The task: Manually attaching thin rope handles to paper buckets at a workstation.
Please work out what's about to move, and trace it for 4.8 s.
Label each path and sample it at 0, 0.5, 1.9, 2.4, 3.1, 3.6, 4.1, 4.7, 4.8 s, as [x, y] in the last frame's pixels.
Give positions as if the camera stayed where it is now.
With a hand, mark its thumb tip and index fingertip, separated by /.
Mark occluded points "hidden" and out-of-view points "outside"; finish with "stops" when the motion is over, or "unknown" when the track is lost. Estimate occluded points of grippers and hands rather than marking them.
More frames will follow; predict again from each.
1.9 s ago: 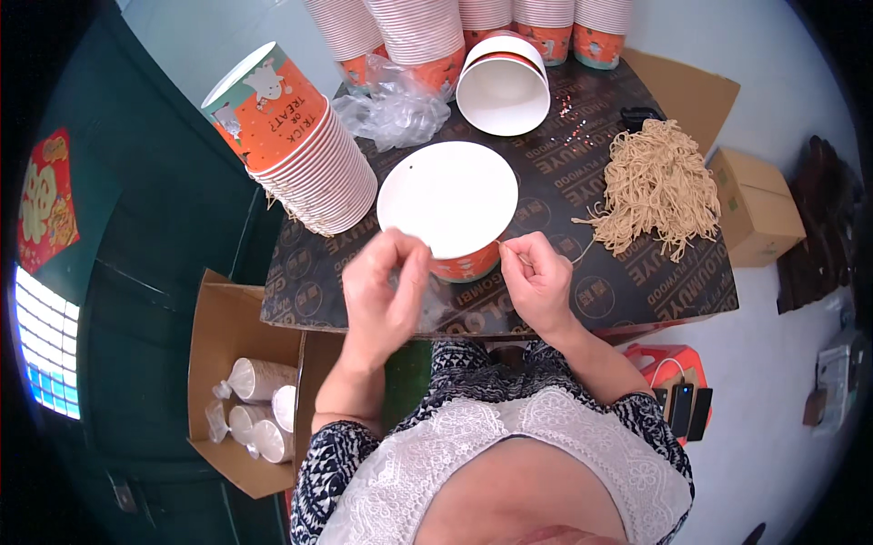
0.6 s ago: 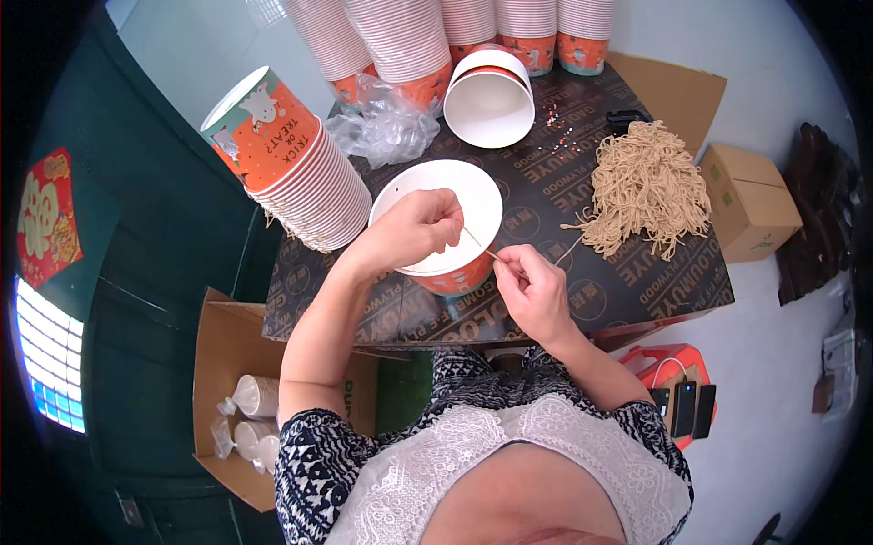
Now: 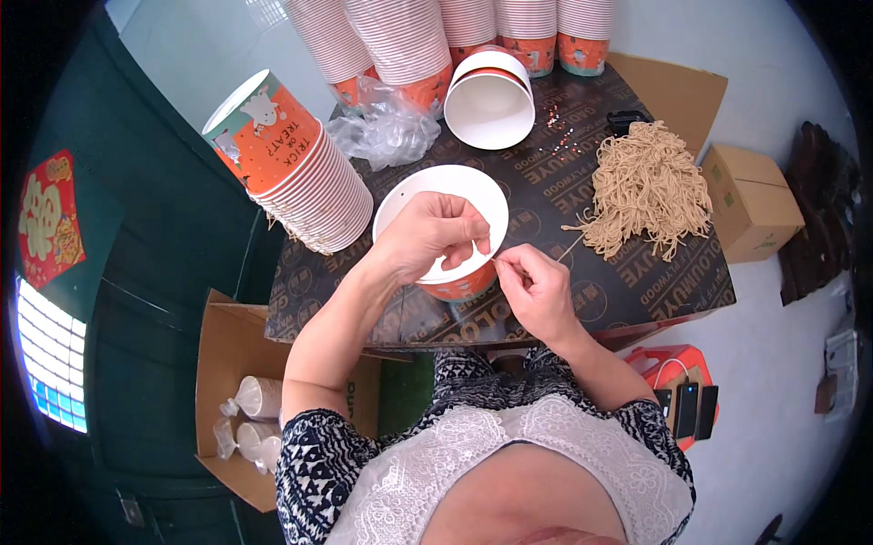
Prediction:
orange paper bucket with white interior: [442, 230] [450, 231] [460, 232] [455, 232] [460, 231] stops
thin tan rope: [516, 266] [521, 247] [515, 247] [514, 234] [517, 237] [518, 242] stops
left hand: [481, 224]/[477, 235] [492, 245]/[496, 242] [507, 247]/[501, 243] [502, 261]/[504, 246] [504, 257]/[506, 248] [507, 252]/[504, 244] stops
right hand: [499, 267]/[504, 263] [524, 254]/[516, 241] [513, 259]/[520, 254] [522, 241]/[516, 228] [522, 248]/[527, 244] [515, 259]/[518, 255] [514, 261]/[525, 248] [516, 262]/[521, 259] [526, 258]/[528, 253]

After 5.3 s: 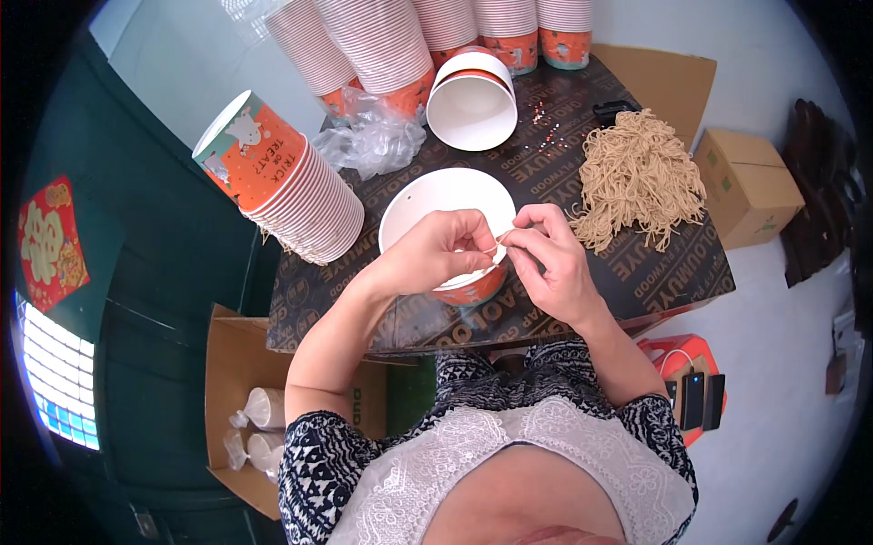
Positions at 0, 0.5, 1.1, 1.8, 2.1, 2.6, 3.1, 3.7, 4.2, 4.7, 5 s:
orange paper bucket with white interior: [447, 234] [447, 233] [444, 227] [446, 233] [437, 232] [443, 233] [444, 232] [438, 236] [437, 237] [437, 238] [398, 235]
thin tan rope: [502, 240] [501, 236] [497, 235] [503, 252] [502, 256] [498, 254] [502, 256] [520, 272] [526, 282] [541, 284] [513, 253]
left hand: [489, 265]/[489, 256] [487, 260]/[485, 249] [491, 248]/[480, 233] [478, 242]/[474, 247] [469, 231]/[462, 241] [477, 246]/[478, 245] [492, 260]/[479, 254] [474, 262]/[471, 261] [465, 263]/[460, 264] [355, 254]/[380, 235] [404, 282]/[392, 278]
right hand: [512, 251]/[508, 239] [509, 248]/[506, 238] [506, 244]/[500, 234] [505, 274]/[512, 272] [505, 279]/[508, 277] [503, 248]/[500, 255] [501, 248]/[493, 257] [522, 276]/[519, 268] [552, 287]/[548, 287] [556, 288]/[553, 291] [545, 301]/[541, 306]

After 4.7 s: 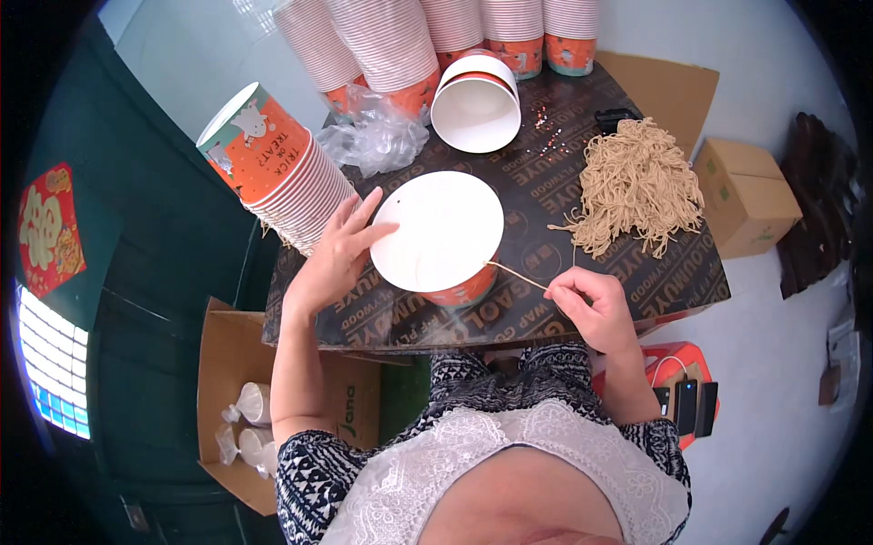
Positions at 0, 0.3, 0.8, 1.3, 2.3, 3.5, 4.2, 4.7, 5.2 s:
orange paper bucket with white interior: [438, 237] [400, 233] [429, 230] [431, 233] [432, 233] [434, 248] [431, 250] [437, 254] [435, 258]
thin tan rope: [540, 286] [514, 253] [532, 225] [521, 233] [501, 226] [495, 218] [489, 225] [490, 232] [477, 246]
left hand: [357, 249]/[383, 232] [405, 279]/[394, 274] [465, 281]/[472, 267] [511, 318]/[507, 319] [422, 289]/[413, 270] [438, 279]/[459, 250] [459, 274]/[452, 280] [476, 274]/[476, 278] [486, 275]/[483, 279]
right hand: [555, 290]/[552, 293] [544, 302]/[540, 307] [562, 237]/[541, 251] [547, 253]/[529, 266] [496, 301]/[498, 301] [485, 292]/[491, 293] [497, 294]/[499, 290] [510, 278]/[506, 271] [496, 255]/[486, 241]

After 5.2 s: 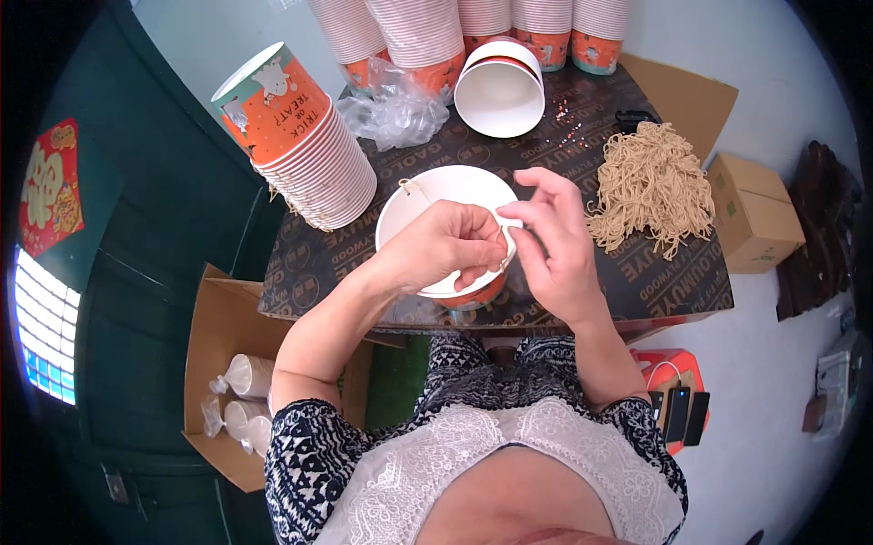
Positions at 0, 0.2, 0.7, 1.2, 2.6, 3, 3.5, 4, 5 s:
thin tan rope: [496, 225] [497, 227] [495, 233] [434, 205] [426, 201] [436, 205] [438, 203] [434, 203] [429, 221]
right hand: [514, 237]/[507, 221] [521, 248]/[522, 235] [516, 253]/[515, 238] [532, 255]/[533, 247] [537, 248]/[532, 237] [530, 261]/[534, 250] [526, 258]/[531, 252] [519, 268]/[522, 266] [519, 260]/[518, 253]

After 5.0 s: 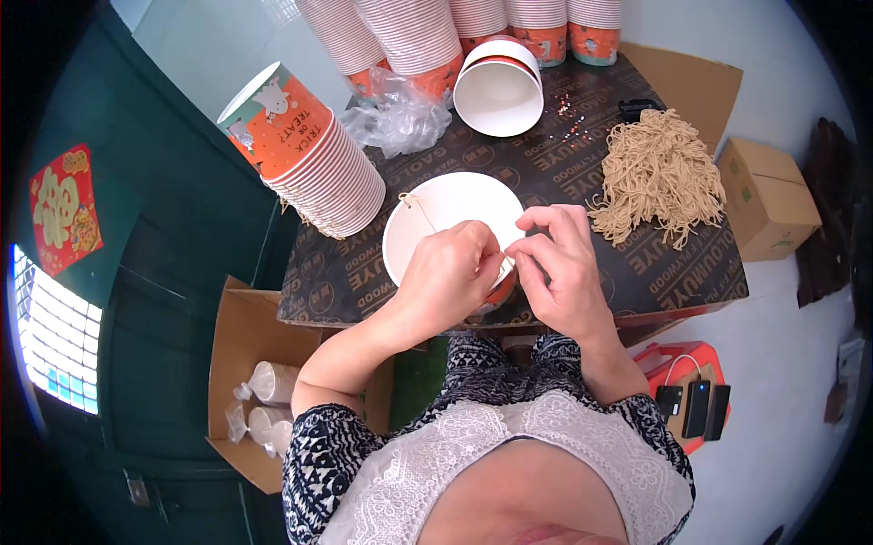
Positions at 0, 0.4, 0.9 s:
right hand: [520, 258]/[518, 252] [520, 251]/[511, 241] [513, 249]/[505, 238]

